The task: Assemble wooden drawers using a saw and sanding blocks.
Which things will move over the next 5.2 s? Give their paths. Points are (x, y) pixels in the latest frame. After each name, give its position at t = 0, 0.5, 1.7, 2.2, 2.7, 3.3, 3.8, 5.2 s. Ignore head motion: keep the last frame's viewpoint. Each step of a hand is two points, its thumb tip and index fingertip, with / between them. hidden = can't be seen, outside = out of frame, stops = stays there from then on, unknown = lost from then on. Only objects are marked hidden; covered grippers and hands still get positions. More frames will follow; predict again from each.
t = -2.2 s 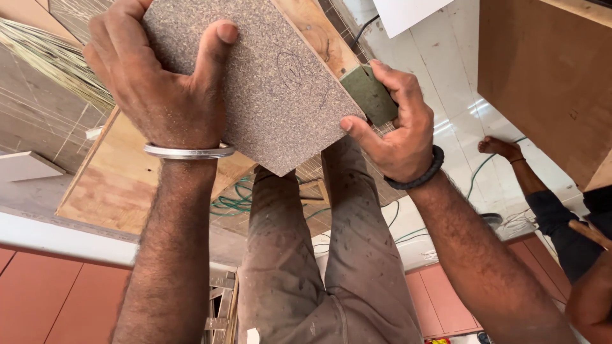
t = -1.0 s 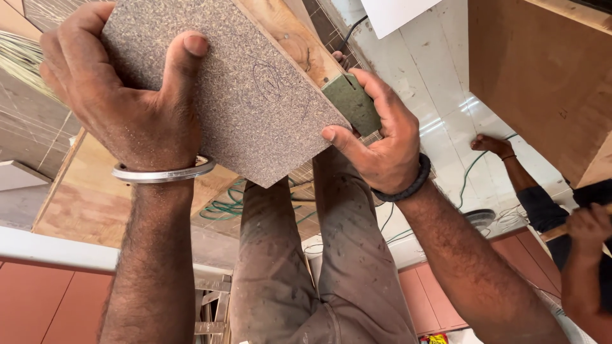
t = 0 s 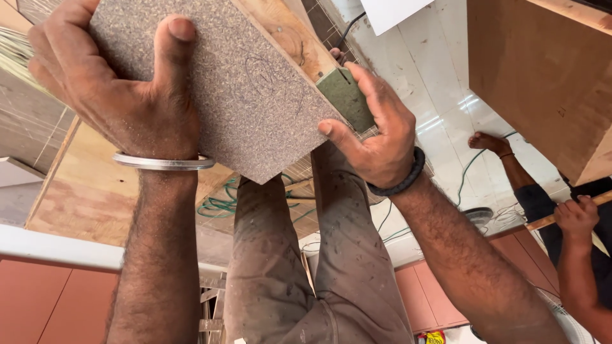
speckled grey laminated board: (222, 73) (224, 69) (220, 69) (222, 67) (210, 65) (175, 50) (173, 44) (190, 40)
green sanding block: (346, 99) (348, 98) (349, 98) (349, 97) (351, 82) outside outside outside
left hand: (194, 45)/(118, 19) (195, 45)/(121, 22) (189, 41)/(121, 21) (187, 39)/(112, 9) (171, 15)/outside outside outside outside
right hand: (320, 128)/(350, 66) (322, 126)/(352, 66) (323, 126)/(353, 68) (325, 125)/(354, 67) (345, 85)/(353, 51) (200, 29)/outside (187, 37)/outside (199, 39)/outside

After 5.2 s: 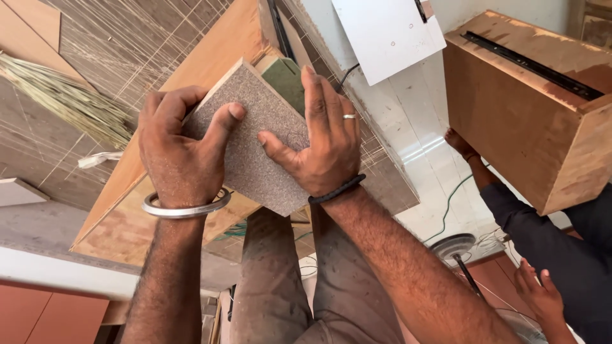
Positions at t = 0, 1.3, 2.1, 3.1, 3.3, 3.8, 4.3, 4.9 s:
speckled grey laminated board: (256, 136) (254, 145) (253, 149) (241, 147) (234, 148) (244, 150) stops
green sanding block: (287, 84) (287, 94) (279, 86) (268, 88) (262, 89) (301, 116) (344, 167) (345, 168)
left hand: (243, 104)/(208, 105) (246, 117)/(213, 81) (243, 118)/(210, 79) (247, 120)/(209, 83) (242, 115)/(196, 82) (241, 120)/(201, 85) stops
right hand: (260, 132)/(313, 68) (265, 131)/(311, 75) (264, 130)/(301, 71) (275, 129)/(294, 82) (271, 127)/(285, 79) (319, 113)/(318, 94) (351, 167)/(353, 150) (345, 169)/(348, 146)

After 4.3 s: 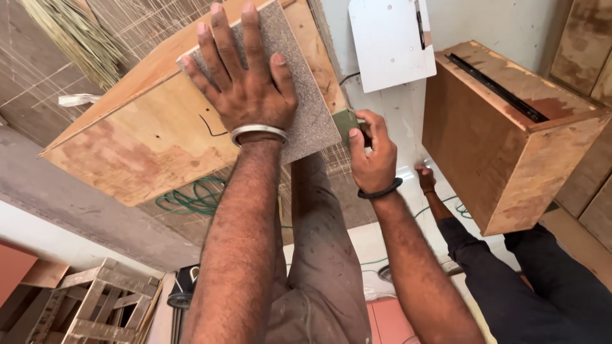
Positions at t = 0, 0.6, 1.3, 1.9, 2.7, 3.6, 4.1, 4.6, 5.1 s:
left hand: (273, 57)/(249, 15) (274, 59)/(251, 18) (278, 61)/(252, 20) (278, 60)/(254, 22) (279, 61)/(254, 22) (283, 59)/(253, 24) stops
right hand: (355, 130)/(360, 114) (349, 131)/(356, 110) (330, 139)/(353, 108) (331, 138)/(356, 105) (336, 135)/(356, 105) (342, 138)/(358, 106) stops

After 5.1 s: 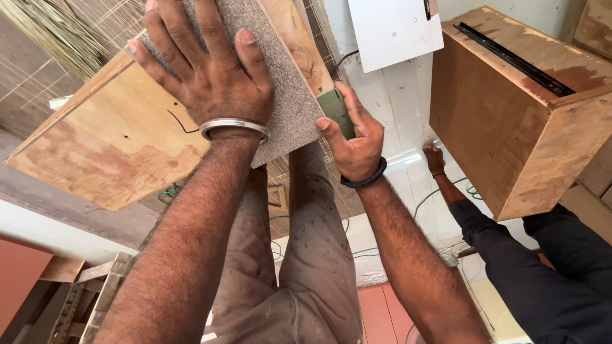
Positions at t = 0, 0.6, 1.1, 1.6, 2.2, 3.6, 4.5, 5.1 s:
speckled grey laminated board: (235, 67) (234, 69) (236, 69) (236, 70) (236, 70) (220, 64) (219, 60) (214, 63)
green sanding block: (336, 113) (335, 112) (335, 112) (335, 111) (335, 113) (330, 105) (320, 93) outside
left hand: (239, 34)/outside (238, 35)/outside (240, 36)/outside (238, 34)/outside (240, 37)/outside (234, 27)/outside (231, 23)/outside (231, 22)/outside
right hand: (319, 121)/(338, 82) (320, 121)/(336, 82) (321, 122)/(336, 83) (321, 121)/(335, 84) (320, 122)/(335, 85) (328, 101)/(340, 78) (317, 85)/(329, 77) outside

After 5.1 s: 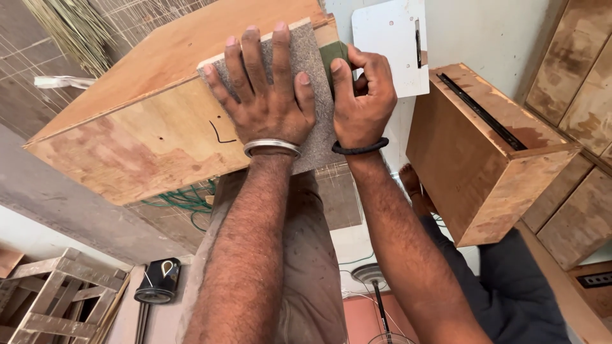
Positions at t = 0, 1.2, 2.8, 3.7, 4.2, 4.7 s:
speckled grey laminated board: (275, 100) (267, 95) (267, 97) (319, 115) (325, 99) (332, 83)
green sanding block: (336, 63) (328, 50) (329, 34) (332, 183) (310, 145) (310, 145)
teal circular saw with white base plate: (392, 50) (392, 50) (392, 50) (392, 50) (453, 35) (493, 43)
left hand: (297, 71)/(278, 30) (298, 70)/(273, 26) (303, 75)/(284, 46) (326, 81)/(319, 46) unknown
right hand: (335, 61)/(343, 52) (322, 65)/(345, 27) (335, 63)/(342, 56) (341, 181)/(342, 178) (408, 81)/(399, 79) (414, 84)/(412, 80)

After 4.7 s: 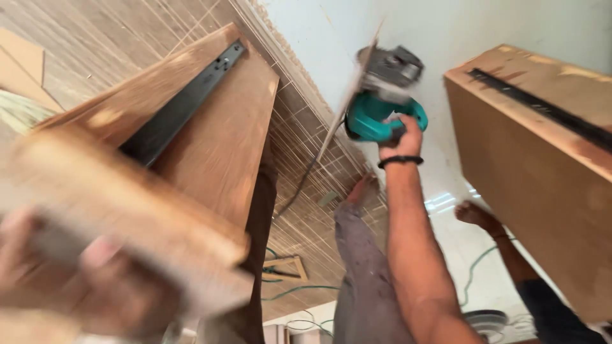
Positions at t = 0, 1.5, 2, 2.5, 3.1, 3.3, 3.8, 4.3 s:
speckled grey laminated board: (105, 248) (89, 304) (81, 306) (72, 307) (87, 297) (89, 295) (93, 284) (95, 285)
teal circular saw with white base plate: (381, 96) outside outside outside hidden hidden hidden hidden
left hand: (103, 254)/(44, 233) (114, 272)/(41, 261) (104, 275)/(33, 258) (98, 277)/(32, 255) (106, 267)/(52, 242) (109, 263)/(55, 239) (116, 257)/(71, 228) (122, 257)/(72, 232)
right hand: (403, 114)/(400, 109) outside outside outside outside outside outside outside

